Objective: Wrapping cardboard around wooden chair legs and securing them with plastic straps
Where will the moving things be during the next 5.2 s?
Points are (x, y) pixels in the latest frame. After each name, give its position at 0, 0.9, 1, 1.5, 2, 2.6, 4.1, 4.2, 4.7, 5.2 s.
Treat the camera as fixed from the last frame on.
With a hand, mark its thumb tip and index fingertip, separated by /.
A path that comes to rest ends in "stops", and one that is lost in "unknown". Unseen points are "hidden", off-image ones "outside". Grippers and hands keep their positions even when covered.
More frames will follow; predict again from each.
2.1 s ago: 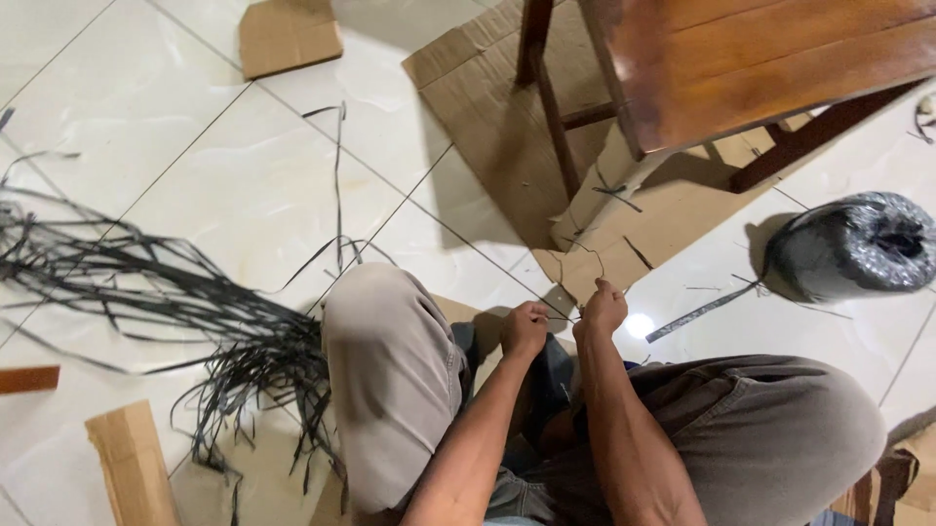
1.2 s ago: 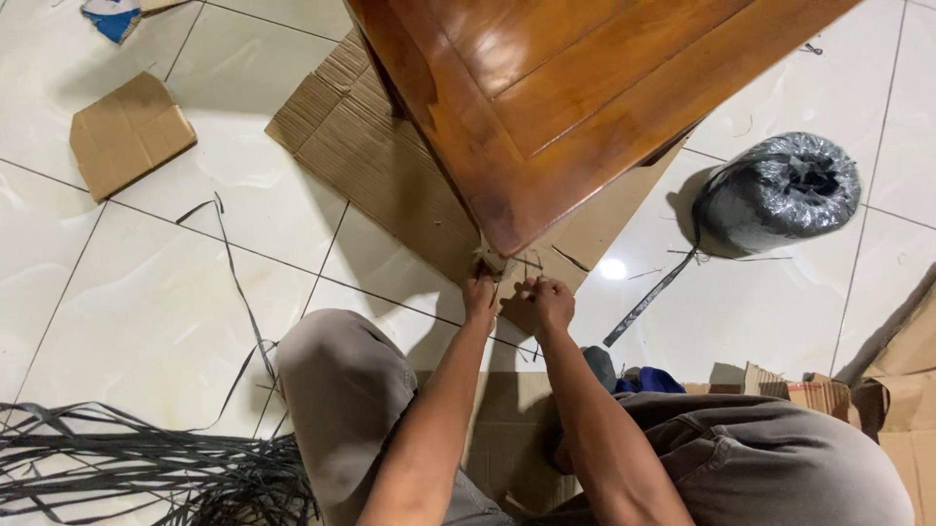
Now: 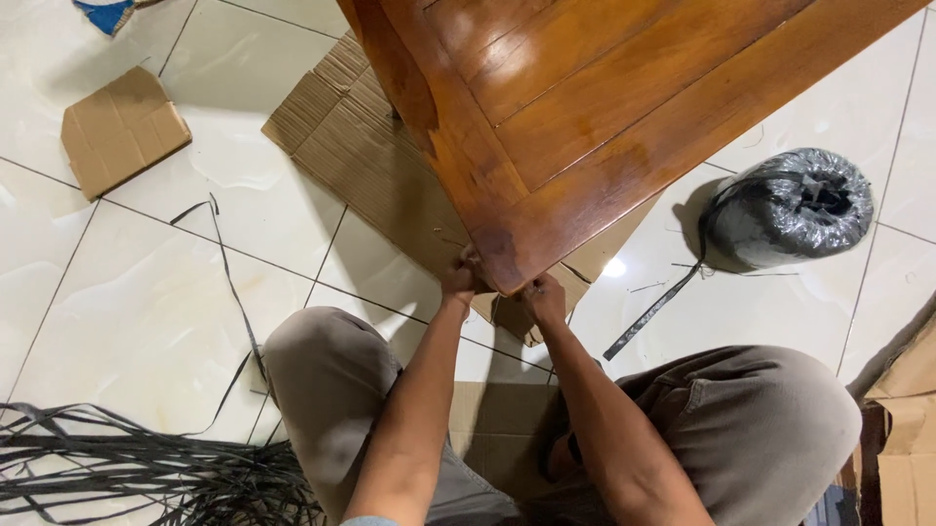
left hand: (477, 258)/(483, 247) (483, 291)/(479, 295) (487, 292)/(484, 293) (495, 294)/(495, 298) (484, 296)/(496, 297) (491, 300)/(501, 298) (486, 291)/(490, 292) (490, 290)/(491, 290) (500, 290)/(494, 291) (493, 302)/(496, 298)
right hand: (523, 284)/(521, 283) (505, 311)/(502, 306) (503, 313)/(500, 309) (499, 317)/(496, 313) (510, 301)/(509, 298) (506, 296)/(505, 295) (508, 301)/(509, 301) stops

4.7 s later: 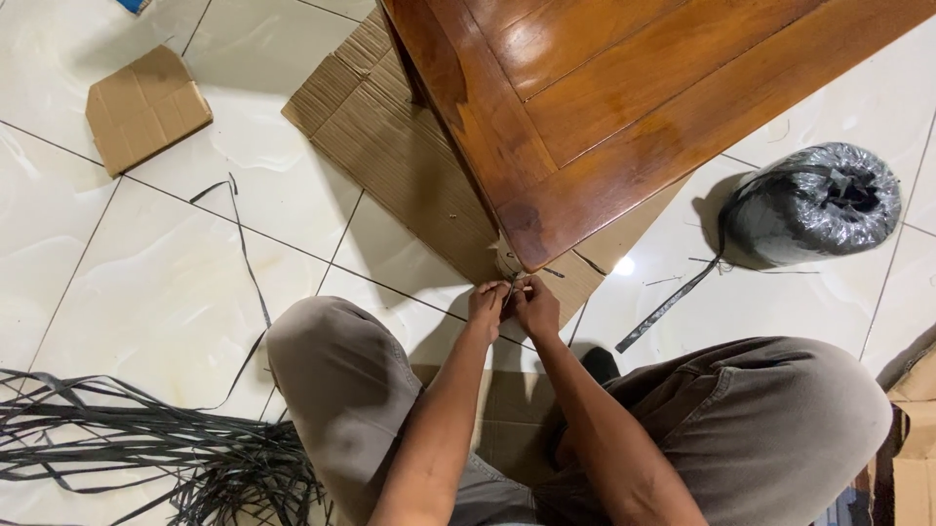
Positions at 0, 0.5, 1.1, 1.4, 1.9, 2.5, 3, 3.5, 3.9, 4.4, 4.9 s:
left hand: (509, 281)/(503, 282) (502, 292)/(505, 288) (488, 286)/(484, 288) (489, 285)/(480, 284) (487, 283)/(489, 294) (492, 283)/(490, 285) (498, 291)/(498, 285) (515, 289)/(514, 281) (503, 295)/(509, 291) (497, 299)/(510, 297) (498, 300)/(507, 299)
right hand: (518, 292)/(517, 287) (515, 294)/(515, 290) (523, 299)/(528, 290) (538, 290)/(541, 281) (542, 287)/(545, 283) (540, 288)/(542, 284) (531, 293)/(538, 293) (512, 303)/(514, 305) (515, 288)/(516, 290) stops

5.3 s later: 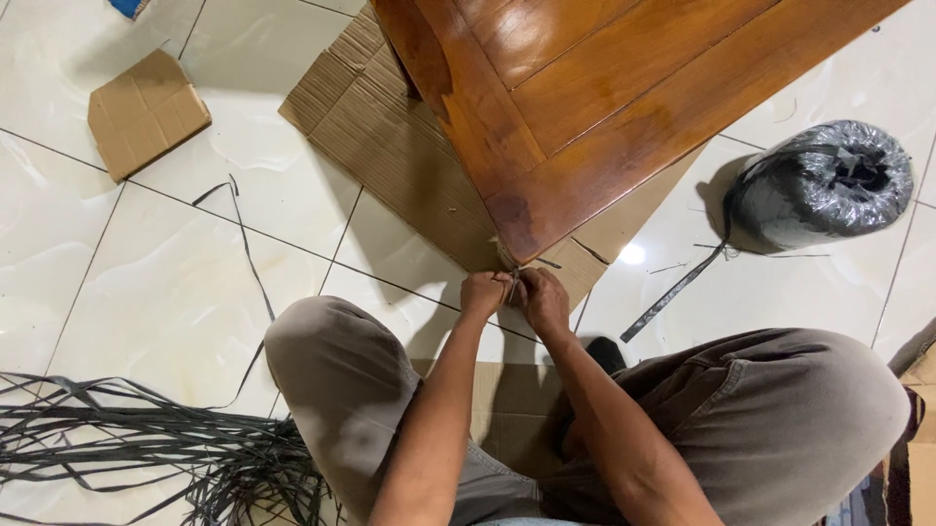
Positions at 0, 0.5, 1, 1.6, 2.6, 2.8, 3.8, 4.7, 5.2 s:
left hand: (501, 279)/(506, 286) (498, 273)/(507, 274) (509, 279)/(503, 279) (509, 278)/(500, 279) (510, 277)/(500, 278) (509, 276)/(501, 279) (501, 276)/(498, 280) (494, 268)/(489, 276) (482, 241)/(476, 246)
right hand: (519, 284)/(519, 279) (518, 279)/(520, 274) (518, 282)/(520, 277) (522, 284)/(522, 275) (517, 287)/(520, 286) (518, 286)/(520, 282) (520, 284)/(522, 283) (524, 288)/(526, 289) (548, 273)/(551, 269)

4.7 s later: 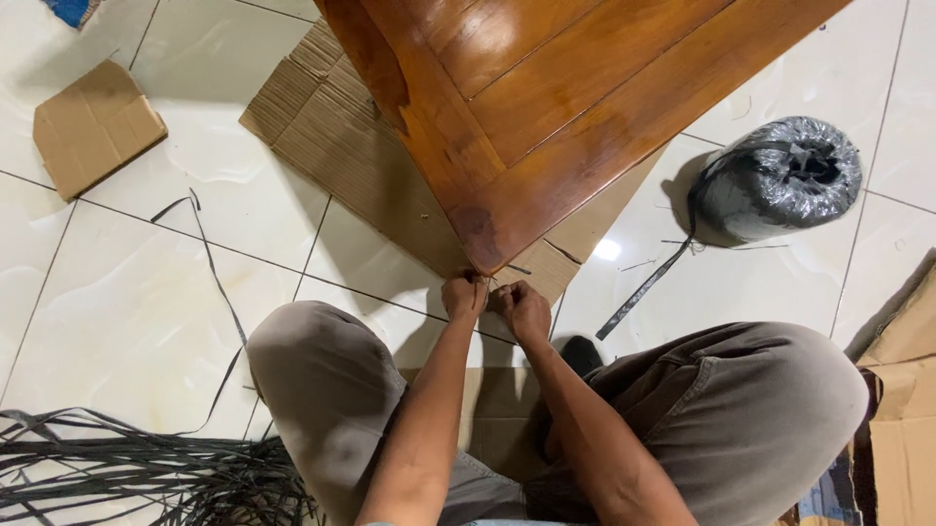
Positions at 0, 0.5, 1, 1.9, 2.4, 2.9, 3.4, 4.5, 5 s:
wooden chair: (553, 83) (553, 83) (553, 83) outside outside outside (454, 5) (447, 1) (390, 57)
short black plastic strap: (491, 283) (496, 273) (632, 140) stops
large flat cardboard sheet: (392, 187) (392, 187) (392, 187) (392, 187) (460, 159) (460, 179) (447, 218) (435, 215) (429, 248)
left hand: (475, 276)/(471, 283) (461, 249)/(457, 254) (436, 181)/(439, 176) outside/(369, 10) outside (425, 38)/(446, 74) (315, 138)/(327, 151) (239, 169)/(265, 152) (284, 226)/(303, 206)
right hand: (505, 295)/(507, 296) (528, 280)/(531, 276) (648, 180)/(658, 150) (617, 165)/(652, 112) (713, 46)/(714, 5) (756, 18)/outside (770, 21)/(766, 23) (741, 54)/outside (725, 25)/outside

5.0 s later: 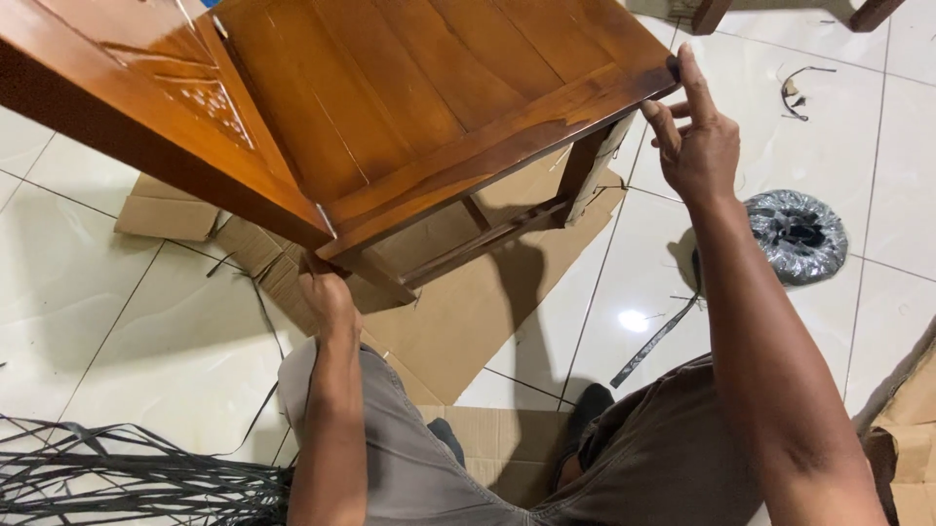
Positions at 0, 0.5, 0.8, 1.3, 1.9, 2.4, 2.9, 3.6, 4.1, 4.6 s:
wooden chair: (409, 102) (401, 108) (405, 127) stops
folded cardboard strip: hidden hidden hidden hidden hidden hidden hidden (744, 467) (754, 385) (745, 325)
large flat cardboard sheet: (431, 285) (440, 277) (444, 264) stops
left hand: (313, 253)/(329, 240) (345, 281)/(352, 283) (417, 286)/(384, 272) (534, 255)/(534, 246) (599, 286)/(600, 283) (693, 342)/(692, 340) (707, 363)/(708, 361) (687, 359)/(688, 354) (680, 383)/(690, 352) (669, 371)/(671, 347)
right hand: (644, 103)/(686, 46) (629, 126)/(679, 68) (606, 188)/(616, 146) (577, 255)/(576, 223) (689, 277)/(685, 239) (868, 394)/(870, 358) (809, 439)/(812, 436) (748, 483)/(754, 484) (763, 338)/(759, 324) (827, 302)/(821, 281)

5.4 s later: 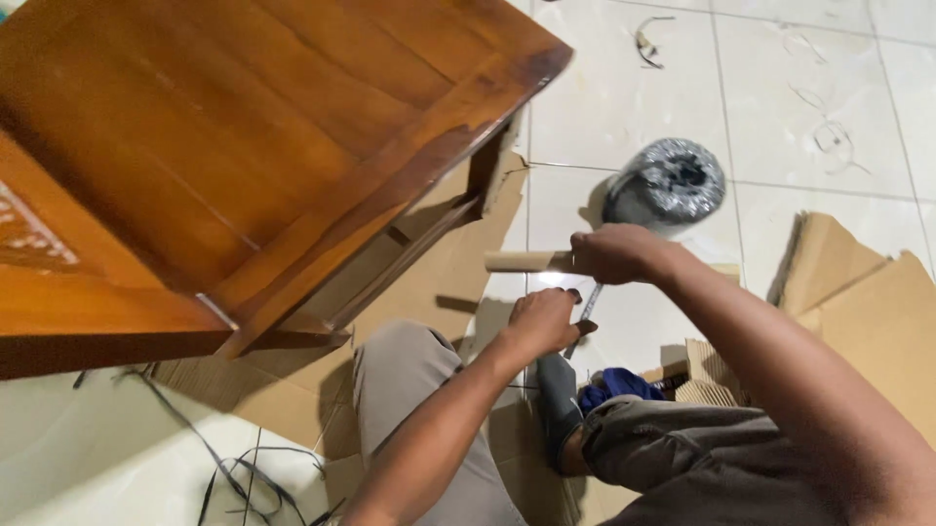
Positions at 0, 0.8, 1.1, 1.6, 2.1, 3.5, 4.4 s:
folded cardboard strip: (607, 266) (408, 287) (386, 297) (393, 296) (403, 288) (397, 301) (383, 293)
left hand: (592, 326)/(575, 306) (423, 316)/(401, 289) (384, 327)/(365, 313) (391, 328)/(373, 313) (388, 324)/(377, 312) (385, 327)/(364, 302) (405, 349)/(376, 318)
right hand: (591, 279)/(579, 269) (424, 298)/(414, 290) (402, 295)/(406, 292) (405, 287)/(408, 274) (433, 259)/(437, 253) (432, 311)/(413, 289) (417, 340)/(411, 332)

